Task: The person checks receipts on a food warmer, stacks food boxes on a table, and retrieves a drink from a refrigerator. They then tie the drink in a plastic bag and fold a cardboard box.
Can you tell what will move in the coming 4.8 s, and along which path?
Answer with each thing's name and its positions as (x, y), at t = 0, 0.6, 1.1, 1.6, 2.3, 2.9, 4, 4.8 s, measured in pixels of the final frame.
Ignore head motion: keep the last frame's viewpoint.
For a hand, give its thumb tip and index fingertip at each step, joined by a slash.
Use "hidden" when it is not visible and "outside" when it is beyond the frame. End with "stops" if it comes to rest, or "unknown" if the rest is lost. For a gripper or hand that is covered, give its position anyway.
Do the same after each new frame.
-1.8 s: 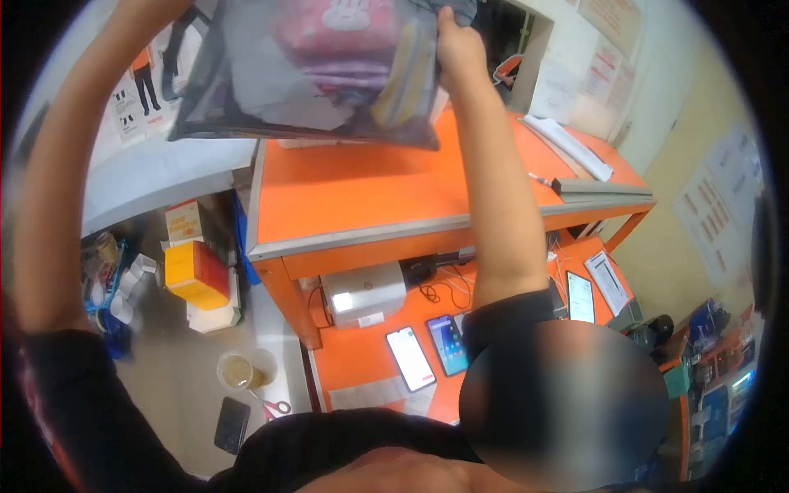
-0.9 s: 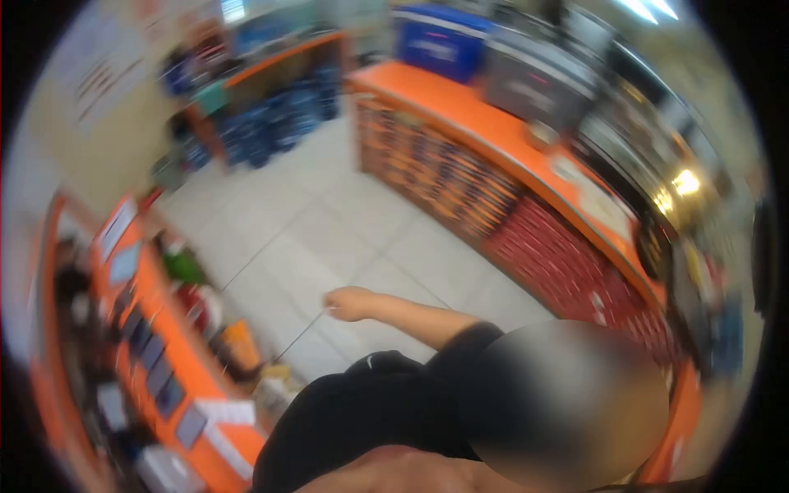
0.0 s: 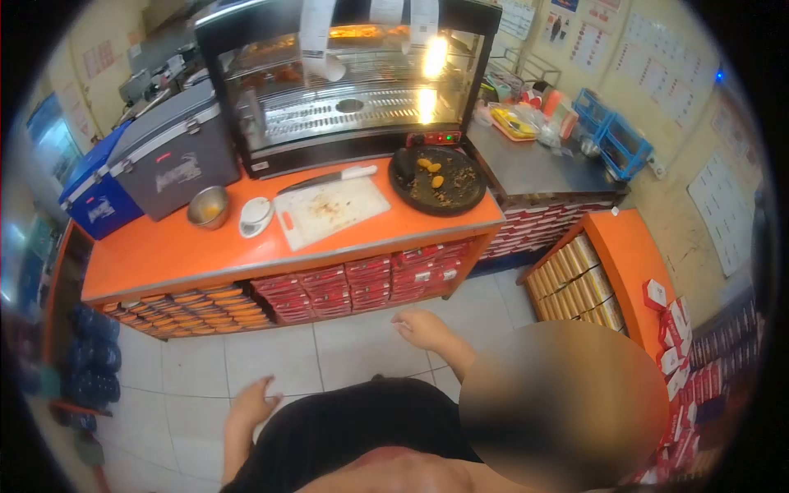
short paper receipt: (387, 11) (387, 11) (387, 11) (387, 8) (386, 9) (436, 10) hidden hidden
long receipt with QR code: (424, 20) (424, 20) (424, 20) (424, 20) (421, 21) (468, 25) hidden hidden
left hand: (278, 396)/(268, 376) (266, 115)/(265, 100) outside outside outside (431, 1)/outside outside (480, 380)/(475, 378)
right hand: (398, 324)/(396, 318) (420, 222)/(420, 221) (426, 173)/(426, 172) (447, 83)/(445, 80) outside (471, 4)/outside (430, 442)/(437, 446) outside

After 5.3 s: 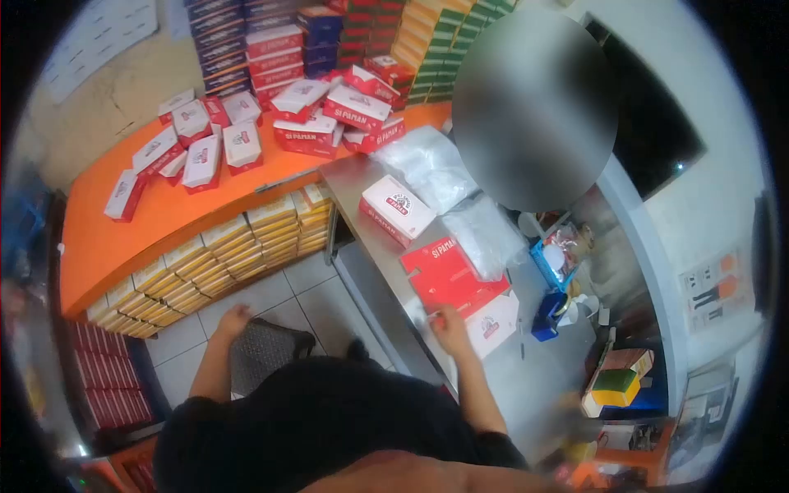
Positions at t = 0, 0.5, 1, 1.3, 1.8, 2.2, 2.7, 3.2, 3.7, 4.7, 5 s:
red and white Si Paman box: (370, 84) (370, 84) (366, 69) (283, 0) (275, 17) (272, 19) (274, 27) stops
red and white Si Paman box: (357, 107) (357, 107) (357, 107) (357, 107) (357, 107) (353, 101) (351, 97) (266, 0) (272, 9) stops
red and white Si Paman box: (300, 99) (300, 99) (300, 99) (300, 99) (300, 99) (300, 99) (300, 99) (300, 99) (291, 88) outside outside
left hand: (248, 315)/(245, 310) (233, 160)/(230, 154) (248, 48)/(253, 49) (251, 48)/(252, 50) (263, 25)/(257, 12) (258, 26)/(258, 21) (269, 43)/(247, 26) (264, 43)/(243, 32) (276, 84)/(270, 86) (245, 2)/(244, 1) outside
right hand: (430, 313)/(430, 300) (407, 117)/(409, 103) (379, 71)/(379, 67) (295, 2)/outside (325, 61)/(329, 53) (347, 105)/(348, 96) (344, 101)/(346, 96) outside (304, 77)/(311, 78) outside (326, 48)/(319, 36)

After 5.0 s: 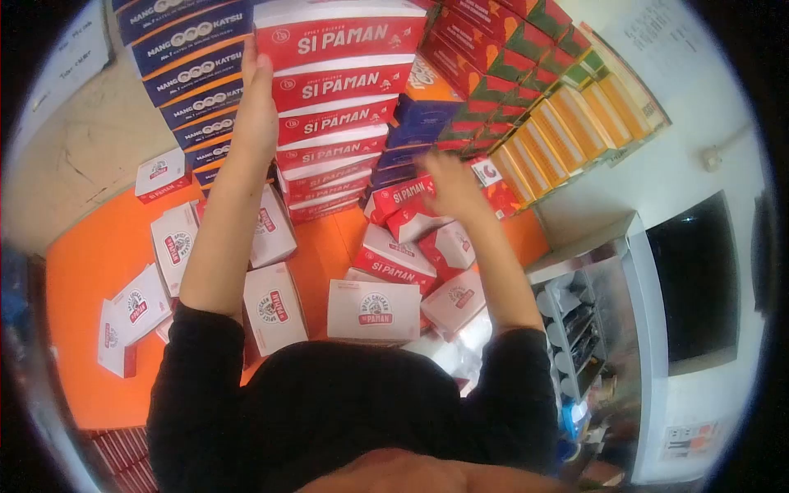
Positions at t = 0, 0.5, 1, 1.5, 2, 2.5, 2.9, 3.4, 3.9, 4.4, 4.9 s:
red and white Si Paman box: (419, 219) (487, 174) (448, 278) (451, 284) (429, 231) (486, 85) outside outside (353, 11) outside outside
left hand: (261, 50)/(259, 33) (219, 72)/(195, 38) (288, 178)/(258, 140) (292, 175)/(269, 143) (335, 235)/(312, 178) (440, 238)/(381, 110) (208, 31)/(173, 4) outside outside unknown
right hand: (430, 185)/(422, 154) (498, 199)/(520, 158) (481, 246)/(482, 236) (482, 257)/(486, 244) (484, 232)/(480, 213) (378, 246)/(567, 108) (298, 0)/outside outside (453, 34)/(470, 12) (392, 275)/(380, 240) (387, 276)/(378, 227)

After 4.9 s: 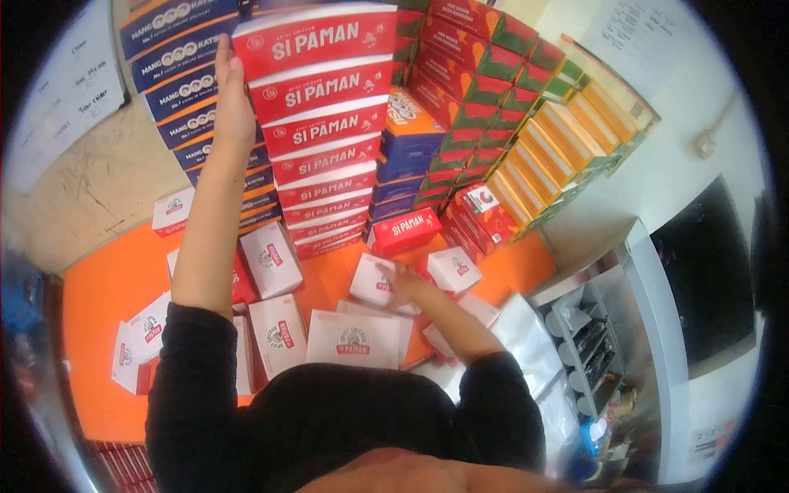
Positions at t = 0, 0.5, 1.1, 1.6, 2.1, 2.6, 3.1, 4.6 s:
red and white Si Paman box: (320, 91) (320, 91) (320, 91) (320, 91) (320, 91) (325, 102) (327, 132) (327, 132)
red and white Si Paman box: (317, 42) (331, 46) (332, 61) (323, 64) (319, 64) (327, 63) (331, 55) (343, 4)
red and white Si Paman box: (382, 283) (378, 284) (380, 285) (399, 283) (399, 283) (399, 283) (379, 284) hidden
left hand: (230, 54)/(225, 35) (371, 13)/outside (399, 57)/(398, 36) (367, 55)/(365, 36) (363, 52)/(374, 38) (368, 56)/(374, 39) (370, 44)/(366, 22) (272, 26)/outside
right hand: (389, 305)/(379, 259) (380, 309)/(376, 259) (379, 310)/(378, 260) (381, 220)/(380, 198) (371, 114)/(387, 108) (376, 95)/(394, 77) (373, 305)/(367, 266) outside

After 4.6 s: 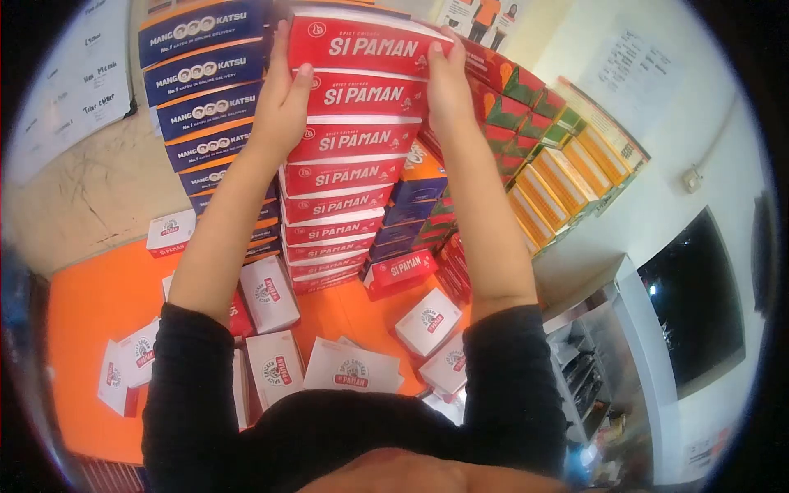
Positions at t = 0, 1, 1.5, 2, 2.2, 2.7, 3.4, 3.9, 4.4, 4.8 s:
red and white Si Paman box: (367, 43) (344, 137) stops
red and white Si Paman box: (353, 369) (353, 369) (350, 380) (344, 382) (344, 382) (344, 382) (314, 368) (236, 283) (244, 269) (247, 270)
red and white Si Paman box: (397, 380) (397, 380) (397, 380) (397, 380) (397, 380) (397, 380) (397, 380) (374, 374) (352, 367) (338, 371)
red and white Si Paman box: (269, 293) (269, 293) (269, 293) (269, 293) (269, 291) (241, 329) (261, 279) (262, 291) (263, 302) (263, 302)
red and white Si Paman box: (240, 314) (240, 314) (226, 298) (192, 301) (177, 297) stops
red and white Si Paman box: (199, 307) (199, 307) (199, 307) (150, 291) (138, 282) stops
red and white Si Paman box: (275, 367) (275, 367) (275, 367) (203, 390) (175, 384) (162, 373) stops
red and white Si Paman box: (240, 388) (240, 388) (240, 388) (160, 397) (123, 384) (115, 378) stops
red and white Si Paman box: (141, 352) (141, 352) (141, 352) (112, 353) (97, 339) (94, 332) stops
red and white Si Paman box: (117, 380) (117, 380) (117, 380) (104, 386) (79, 370) (74, 366) stops
left hand: (307, 62)/(288, 27) (254, 122)/(233, 89) (270, 344)/(256, 322) (196, 352)/(187, 332) (181, 345)/(175, 325) (255, 368)/(240, 322) (244, 305)/(258, 279) (202, 306)/(207, 299) (238, 293)/(210, 275) (235, 303)/(206, 284)
right hand: (438, 38)/(448, 22) (458, 181)/(468, 153) (306, 359)/(300, 340) (219, 387)/(223, 371) (230, 327)/(239, 313) (234, 415)/(223, 387) (326, 396)/(293, 349) (235, 311)/(210, 271) (343, 397)/(337, 347) (332, 391)/(340, 342)

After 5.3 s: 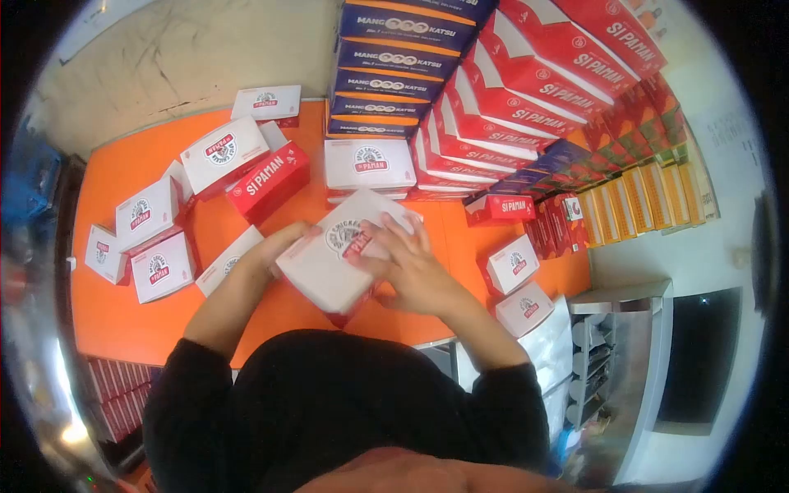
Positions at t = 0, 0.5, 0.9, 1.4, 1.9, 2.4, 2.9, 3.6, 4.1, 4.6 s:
red and white Si Paman box: (349, 253) (376, 148) (378, 174) stops
red and white Si Paman box: (512, 265) (512, 265) (512, 265) (516, 262) (430, 276) (356, 281) (401, 129) (432, 134) stops
red and white Si Paman box: (524, 309) (524, 309) (524, 309) (524, 309) (524, 309) (524, 309) (524, 309) (460, 290) (380, 255) (412, 91)
red and white Si Paman box: (268, 181) (272, 179) (255, 161) (389, 130) (386, 163) stops
left hand: (316, 222)/(336, 230) (258, 206)/(238, 173) (237, 200)/(217, 167) (364, 166)/(375, 129) (374, 216)/(382, 179) (318, 298)/(295, 270) (364, 150)/(338, 97) (379, 262)/(382, 227) (346, 303)/(321, 245) (374, 114)/(336, 66)
right hand: (384, 286)/(358, 244) (366, 181)/(369, 147) (371, 211)/(385, 177) (495, 251)/(518, 240) (432, 285)/(445, 268) (401, 287)/(410, 260) (516, 245)/(541, 232) (459, 303)/(489, 284) (429, 285)/(435, 246) (485, 218)/(504, 200)

